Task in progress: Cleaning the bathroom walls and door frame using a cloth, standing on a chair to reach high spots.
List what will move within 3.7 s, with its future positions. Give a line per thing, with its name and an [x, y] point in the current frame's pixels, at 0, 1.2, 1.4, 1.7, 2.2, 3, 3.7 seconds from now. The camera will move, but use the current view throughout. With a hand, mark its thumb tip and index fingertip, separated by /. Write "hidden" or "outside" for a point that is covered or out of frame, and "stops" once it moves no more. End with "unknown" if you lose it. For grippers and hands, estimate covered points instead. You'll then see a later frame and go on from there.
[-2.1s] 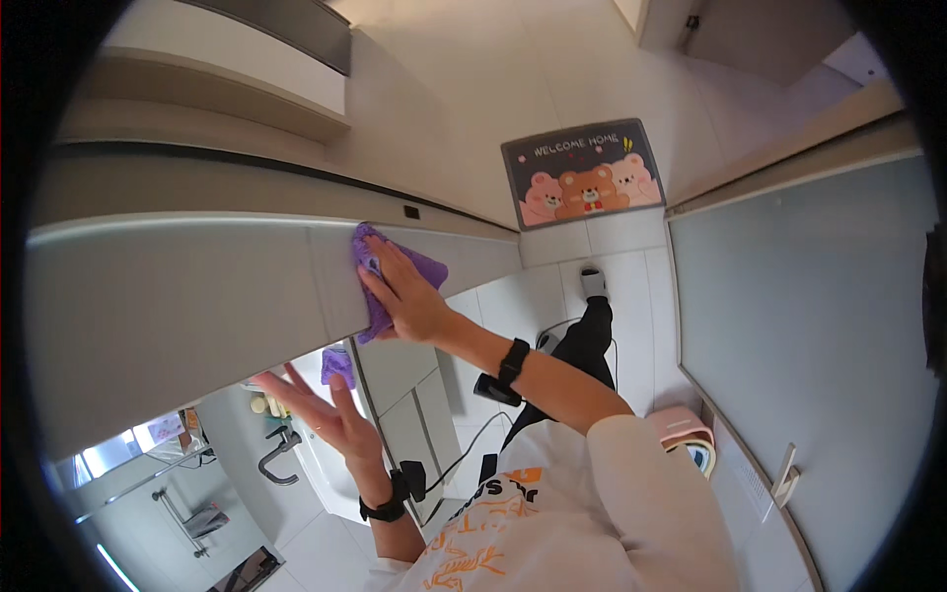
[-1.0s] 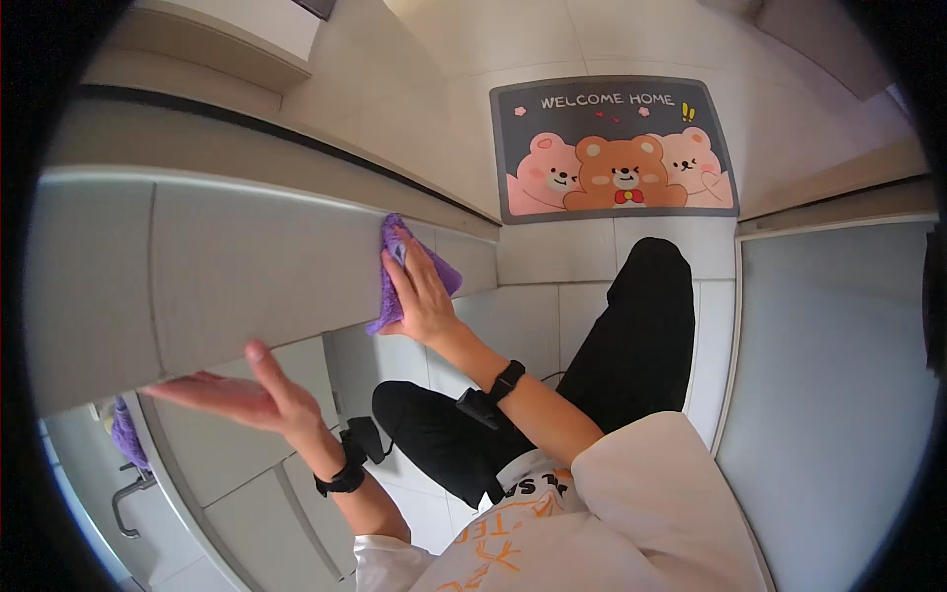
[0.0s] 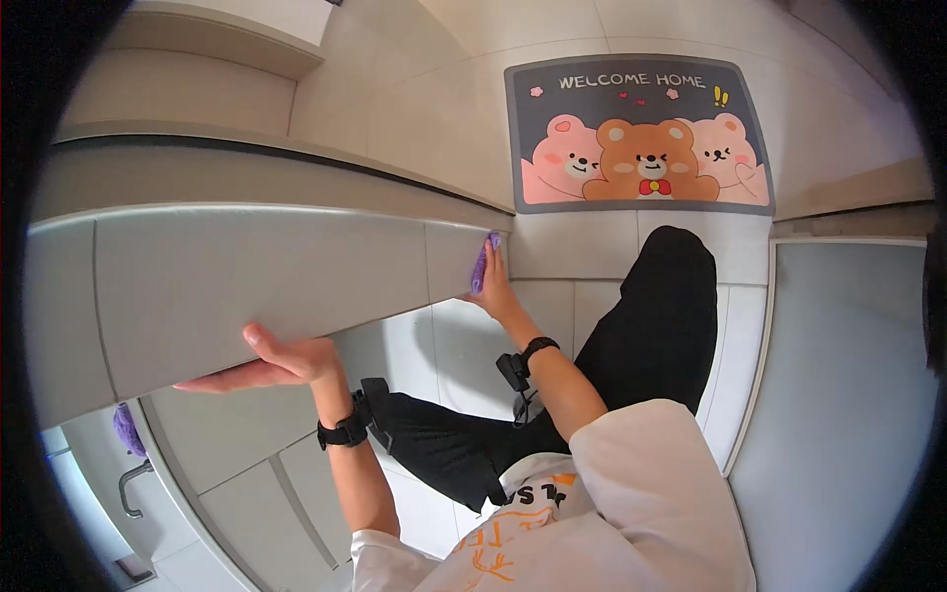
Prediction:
purple cleaning cloth: [482, 265] [511, 237] [507, 243] [516, 235] [445, 210] [359, 192] hidden
left hand: [248, 320]/[171, 376] [265, 305]/[187, 357] [260, 313]/[182, 366] [257, 320]/[183, 369] [256, 321]/[182, 369] [266, 311]/[195, 363] [312, 276]/[236, 318]
right hand: [457, 297]/[491, 239] [501, 230]/[502, 206] [507, 230]/[508, 215] [515, 221]/[515, 215] [442, 221]/[447, 192] [364, 216]/[357, 167] unknown

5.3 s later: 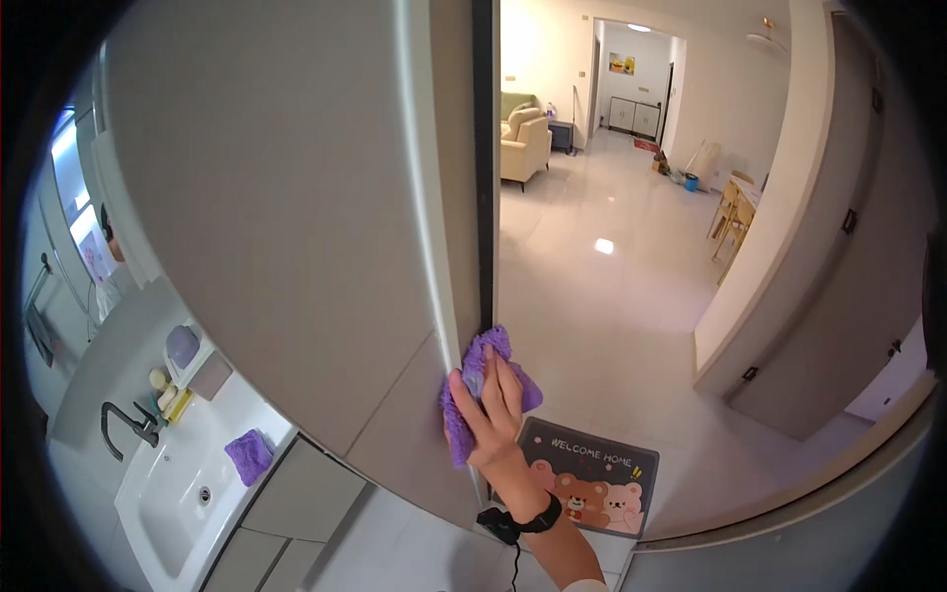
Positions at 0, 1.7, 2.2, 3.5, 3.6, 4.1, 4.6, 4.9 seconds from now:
purple cleaning cloth: [485, 388] hidden hidden hidden hidden [439, 506] [312, 496] [378, 560]
left hand: outside/[446, 585] outside/[435, 588] [444, 566]/[453, 556] outside outside [250, 589]/[255, 591] [297, 528]/[344, 507] [346, 540]/[392, 517]

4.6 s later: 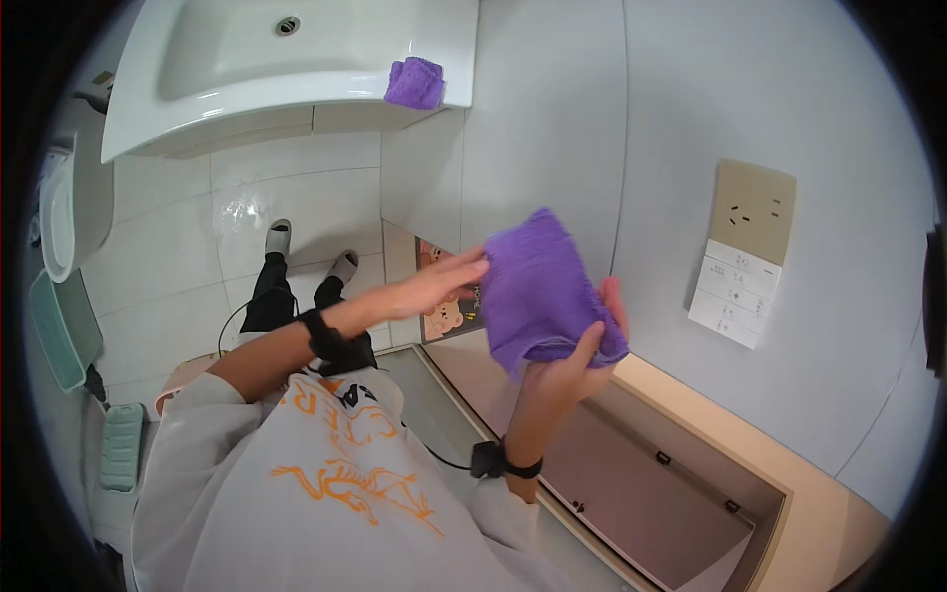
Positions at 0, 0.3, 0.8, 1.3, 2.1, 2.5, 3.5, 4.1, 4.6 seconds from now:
purple cleaning cloth: [546, 293] [497, 316] [461, 301] [465, 299] [451, 277] [464, 266] hidden [613, 428] [574, 325]
left hand: [480, 259]/[495, 255] [491, 286]/[507, 288] [444, 278]/[452, 262] [425, 268]/[425, 221] [469, 307]/[477, 246] [477, 296]/[467, 239] [421, 241]/[425, 207] [574, 426]/[617, 396] [403, 247]/[433, 230]
right hand: [597, 317]/[609, 295] [528, 323]/[530, 297] [499, 335]/[499, 293] [528, 330]/[499, 287] [484, 303]/[453, 259] [460, 293]/[451, 252] unknown

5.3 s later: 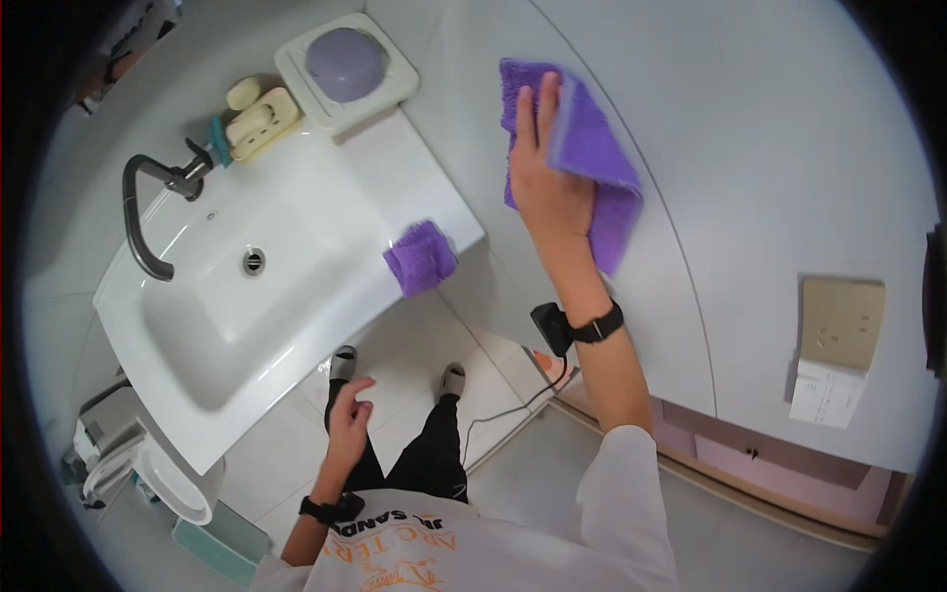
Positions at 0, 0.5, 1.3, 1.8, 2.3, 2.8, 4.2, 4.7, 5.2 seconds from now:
purple cleaning cloth: [577, 160] [475, 168] [582, 179] [470, 158] [423, 174] [402, 190] [270, 301] [245, 181] [248, 166]
folded purple cloth: [420, 258] [420, 258] [420, 258] [420, 258] [420, 258] [399, 278] [134, 334] [126, 343] [126, 343]
left hand: [366, 407]/[369, 385] [330, 413]/[331, 393] [307, 405]/[315, 393] [299, 397]/[307, 384] [384, 324]/[361, 294] [394, 296]/[384, 280] [129, 330]/[115, 323] [159, 348]/[148, 340] [191, 367]/[194, 352]
right hand: [532, 146]/[535, 100] [442, 167]/[444, 140] [556, 196]/[541, 158] [452, 165]/[431, 138] [394, 184]/[389, 154] [376, 198]/[373, 168] [268, 261]/[271, 260] [209, 151]/[224, 130] [221, 134]/[231, 139]

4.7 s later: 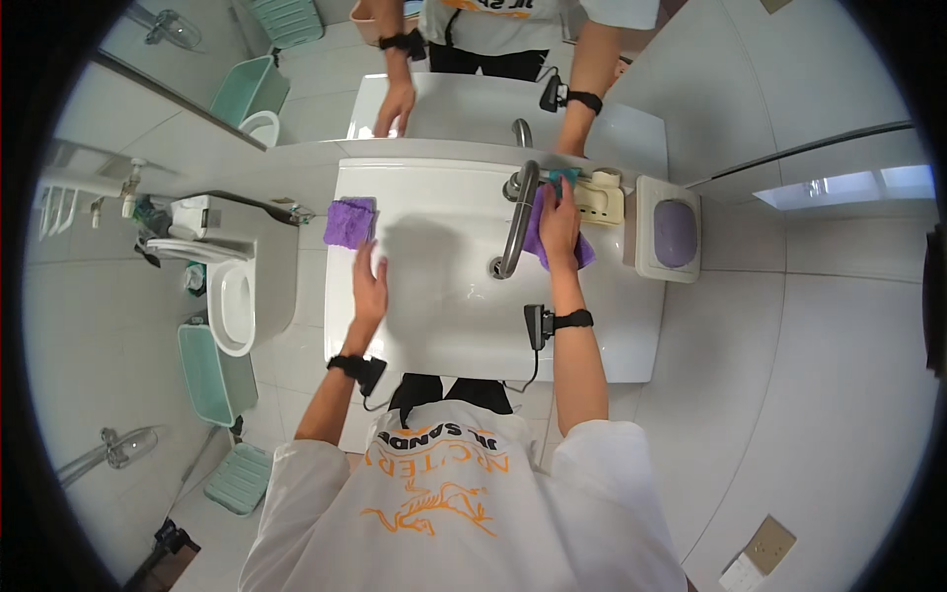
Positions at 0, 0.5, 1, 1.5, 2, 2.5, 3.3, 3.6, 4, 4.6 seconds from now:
purple cleaning cloth: [558, 232] [561, 220] [530, 255] [485, 284] [495, 267] [479, 272] [495, 273] [489, 281] [482, 293] [485, 292]
left hand: [385, 259]/[376, 241] [420, 306]/[427, 296] [478, 273]/[478, 262] [480, 266]/[470, 264] [469, 246]/[475, 246] [474, 269]/[475, 252] [488, 272]/[488, 252] [495, 257]/[495, 259] [480, 265]/[475, 259] [488, 272]/[486, 274]
right hand: [552, 188]/[565, 178] [562, 180]/[561, 186] [555, 224]/[540, 228] [498, 259]/[495, 255] [521, 279]/[516, 255] [545, 215]/[551, 203] [564, 186]/[566, 186] [513, 249]/[516, 240] [498, 263]/[498, 271] [495, 256]/[496, 259]

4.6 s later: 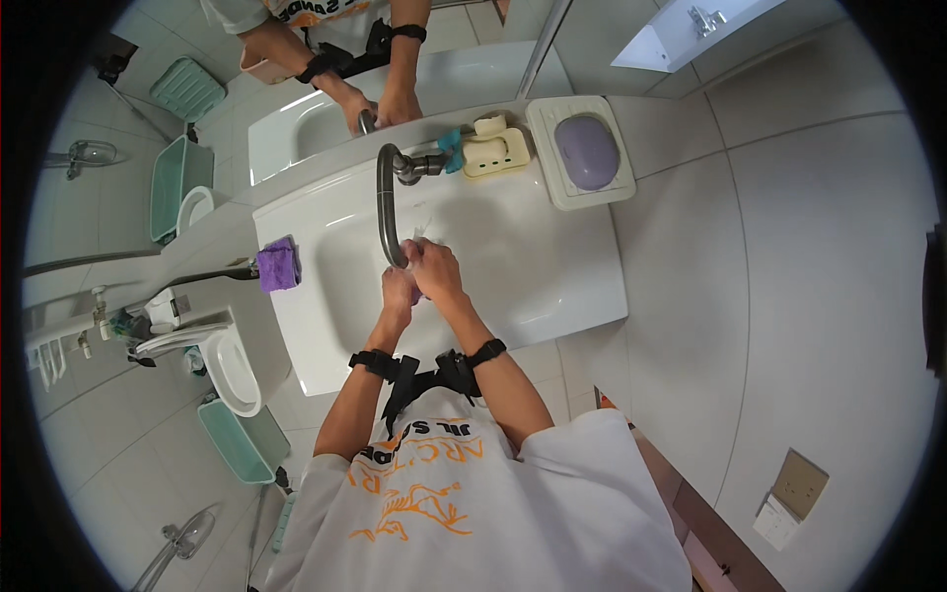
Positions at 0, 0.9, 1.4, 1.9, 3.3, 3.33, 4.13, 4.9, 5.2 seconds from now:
purple cleaning cloth: [416, 284] [414, 283] [416, 287] [370, 306] [429, 292] [427, 296] hidden hidden [369, 533]
left hand: [414, 264]/[414, 266] [404, 259]/[412, 263] [397, 258]/[411, 278] [339, 293]/[361, 288] [410, 265]/[424, 275] [407, 271]/[417, 277] [340, 380]/[331, 362] [327, 516]/[319, 502] [384, 550]/[377, 542]
right hand: [406, 248]/[412, 249] [416, 247]/[413, 260] [413, 254]/[412, 260] [446, 171]/[444, 148] [427, 260]/[424, 274] [424, 266]/[426, 280] [350, 348]/[337, 321] [331, 494]/[319, 488] [356, 517]/[357, 509]

